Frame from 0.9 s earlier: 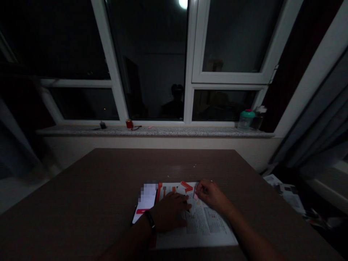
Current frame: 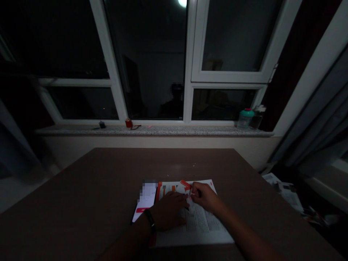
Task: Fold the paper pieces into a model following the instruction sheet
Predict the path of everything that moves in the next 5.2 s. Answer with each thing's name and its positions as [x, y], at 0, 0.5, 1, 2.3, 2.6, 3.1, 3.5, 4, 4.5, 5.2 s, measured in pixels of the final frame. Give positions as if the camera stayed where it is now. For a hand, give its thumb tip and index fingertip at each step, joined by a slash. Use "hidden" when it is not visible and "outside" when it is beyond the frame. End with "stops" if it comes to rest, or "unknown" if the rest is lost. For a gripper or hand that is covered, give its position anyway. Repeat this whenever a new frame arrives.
left hand: [185, 227]/[190, 210] [185, 226]/[190, 209] [185, 228]/[191, 210] [185, 232]/[191, 213] [186, 224]/[192, 205] [186, 220]/[190, 209] [186, 219]/[188, 212] stops
right hand: [194, 197]/[196, 196] [194, 207]/[198, 204] [195, 208]/[198, 206] [196, 192]/[196, 195] [195, 193]/[196, 194] [194, 195]/[194, 195] [194, 199]/[195, 199] [194, 205]/[193, 204] [194, 199]/[195, 201] [195, 191]/[194, 193]

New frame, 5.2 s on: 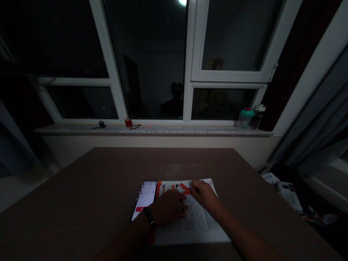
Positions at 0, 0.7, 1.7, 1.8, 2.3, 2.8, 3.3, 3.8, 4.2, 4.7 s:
left hand: [186, 216]/[187, 212] [185, 220]/[189, 212] [185, 222]/[191, 207] [185, 223]/[190, 207] [184, 222]/[190, 206] [183, 224]/[189, 206] [184, 222]/[190, 205] [184, 222]/[190, 206] [184, 222]/[191, 204] [183, 220]/[193, 203]
right hand: [195, 190]/[194, 193] [194, 201]/[194, 205] [194, 192]/[195, 194] [194, 192]/[195, 194] [194, 199]/[196, 197] [193, 197]/[196, 196] [193, 202]/[195, 199] [195, 197]/[194, 193] [195, 202]/[193, 197] [193, 209]/[192, 203]

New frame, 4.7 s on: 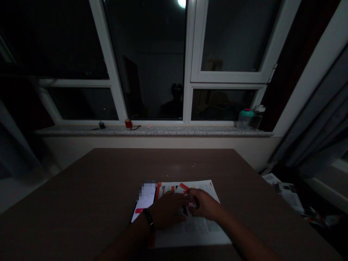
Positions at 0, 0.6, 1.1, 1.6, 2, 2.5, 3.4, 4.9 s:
left hand: [183, 221]/[193, 204] [182, 218]/[193, 202] [181, 219]/[193, 202] [182, 220]/[189, 204] [183, 219]/[193, 209] [183, 219]/[188, 210] [188, 226]/[186, 209] [186, 223]/[188, 207]
right hand: [193, 210]/[193, 204] [193, 208]/[191, 202] [193, 203]/[192, 199] [195, 199]/[195, 196] [193, 211]/[193, 206] [195, 196]/[196, 194] [194, 196]/[194, 195] [199, 189]/[199, 190]

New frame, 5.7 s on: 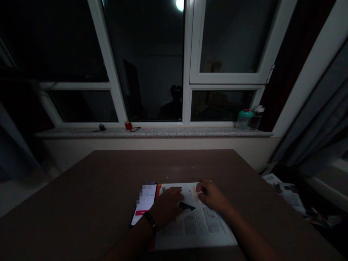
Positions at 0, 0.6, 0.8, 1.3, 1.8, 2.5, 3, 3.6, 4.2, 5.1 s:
folded printed paper piece: [186, 201] [186, 205] [186, 205] [188, 204] [188, 202] [189, 197] [192, 195] [193, 209] [189, 204] [189, 204]
left hand: [180, 210]/[185, 202] [181, 206]/[180, 205] [181, 207]/[182, 203] [182, 213]/[187, 203] [188, 215]/[188, 199] [188, 213]/[189, 191] [189, 208]/[194, 199] [183, 205]/[185, 202] [184, 211]/[187, 204] [184, 219]/[189, 199]
right hand: [203, 195]/[199, 192] [199, 194]/[198, 196] [199, 194]/[198, 197] [197, 210]/[194, 200] [195, 200]/[192, 195] [196, 199]/[189, 183] [196, 192]/[192, 188] [194, 200]/[190, 200] [197, 194]/[194, 195] [197, 196]/[196, 198]

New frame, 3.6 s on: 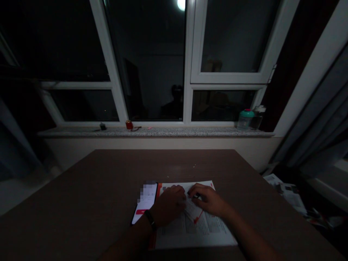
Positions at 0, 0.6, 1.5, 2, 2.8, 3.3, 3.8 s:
left hand: [183, 205]/[185, 202] [184, 210]/[187, 203] [184, 218]/[190, 199] [185, 216]/[189, 200] [185, 222]/[188, 203] stops
right hand: [195, 200]/[190, 199] [197, 193]/[195, 195] [197, 196]/[196, 197] [196, 196]/[196, 196] [192, 200]/[191, 197] [193, 205]/[189, 203] [192, 206]/[189, 205]

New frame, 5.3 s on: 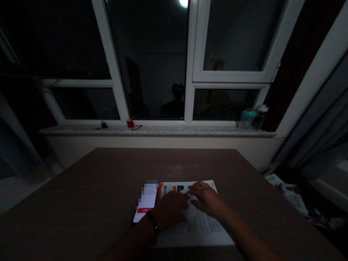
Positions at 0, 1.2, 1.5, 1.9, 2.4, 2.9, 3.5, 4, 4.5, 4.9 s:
right hand: [193, 202]/[187, 194] [193, 202]/[187, 195] [194, 202]/[187, 196] [194, 204]/[188, 196] [194, 203]/[187, 196] [195, 208]/[197, 204] [197, 213]/[199, 210] [196, 203]/[197, 202] [196, 206]/[198, 206] [196, 201]/[197, 202]

